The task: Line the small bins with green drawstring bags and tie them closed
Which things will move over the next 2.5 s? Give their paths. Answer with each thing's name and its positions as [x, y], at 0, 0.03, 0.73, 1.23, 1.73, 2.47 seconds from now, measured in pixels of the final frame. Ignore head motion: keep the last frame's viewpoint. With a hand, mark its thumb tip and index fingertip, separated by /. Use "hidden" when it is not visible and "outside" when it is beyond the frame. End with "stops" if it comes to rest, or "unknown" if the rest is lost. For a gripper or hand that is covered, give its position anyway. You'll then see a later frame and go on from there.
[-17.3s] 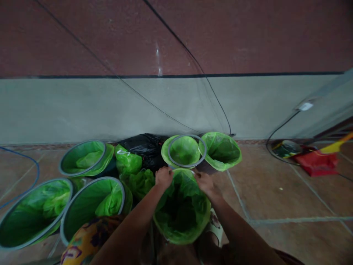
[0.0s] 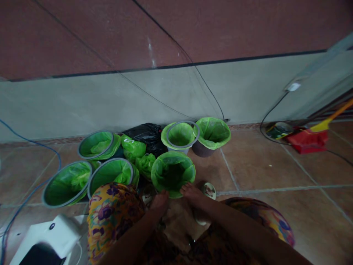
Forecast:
left hand: [164, 199]/[168, 197] [163, 199]/[167, 197] [174, 190]/[176, 180] [182, 156]/[185, 158] [178, 155]/[181, 156] [179, 157]/[183, 156]
right hand: [186, 195]/[181, 195] [186, 194]/[182, 195] [203, 161]/[199, 164] [193, 168]/[192, 169] [193, 168]/[192, 168] [190, 168]/[190, 164]

